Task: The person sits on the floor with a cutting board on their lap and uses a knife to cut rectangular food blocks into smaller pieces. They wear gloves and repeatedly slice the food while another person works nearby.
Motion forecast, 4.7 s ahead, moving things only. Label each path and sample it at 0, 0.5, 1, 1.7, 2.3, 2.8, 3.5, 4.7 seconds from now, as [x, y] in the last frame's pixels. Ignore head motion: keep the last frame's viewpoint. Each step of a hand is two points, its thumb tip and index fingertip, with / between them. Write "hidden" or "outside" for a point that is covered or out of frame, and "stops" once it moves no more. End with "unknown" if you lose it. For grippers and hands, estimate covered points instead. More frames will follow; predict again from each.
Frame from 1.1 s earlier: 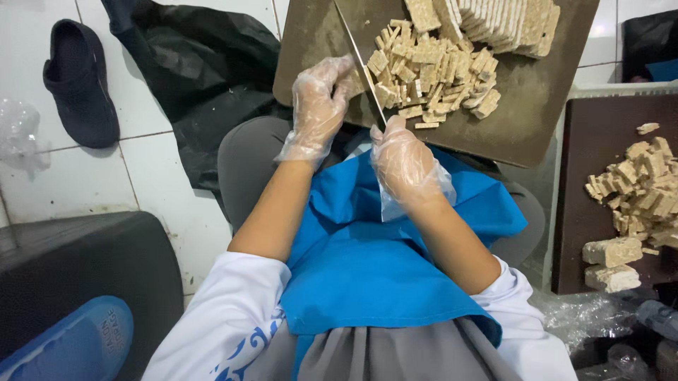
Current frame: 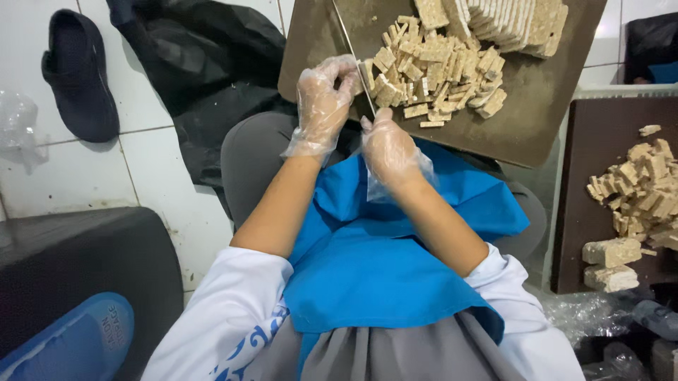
white-handled kitchen knife: [360, 74] [364, 89] [367, 76] [368, 74] [354, 77] [405, 71] [438, 109] [608, 114]
left hand: [352, 76]/[352, 63] [349, 77]/[350, 63] [346, 77]/[345, 67] [345, 74]/[343, 65] [352, 77]/[350, 67] [377, 60]/[391, 40] [416, 95]/[444, 90] [441, 67]/[406, 19]
right hand: [366, 119]/[382, 124] [374, 136]/[389, 141] [375, 122]/[388, 130] [377, 115]/[390, 123] [361, 117]/[374, 123] [413, 121]/[420, 106] [438, 143]/[443, 129] [474, 82]/[537, 68]

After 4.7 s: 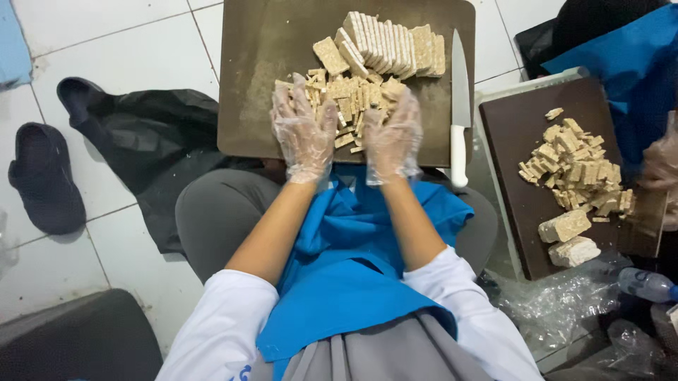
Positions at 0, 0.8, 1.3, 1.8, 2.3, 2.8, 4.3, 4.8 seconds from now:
large handful of chopped tempeh: [350, 103] [337, 83] [335, 82] [439, 99] hidden hidden hidden hidden
small handful of chopped tempeh: hidden hidden hidden [363, 97] [363, 97] [363, 97] [363, 82] [328, 81]
left hand: [332, 103]/[292, 76] [326, 88]/[324, 67] [328, 81]/[327, 64] [457, 103]/[464, 87] outside [658, 212]/[667, 195] [357, 73]/[364, 58] [294, 60]/[306, 43]
right hand: [368, 109]/[411, 87] [342, 95]/[348, 75] [347, 84]/[345, 73] [460, 130]/[458, 116] [618, 285]/[620, 276] [604, 227]/[611, 221] [373, 77]/[372, 63] [368, 68]/[366, 50]

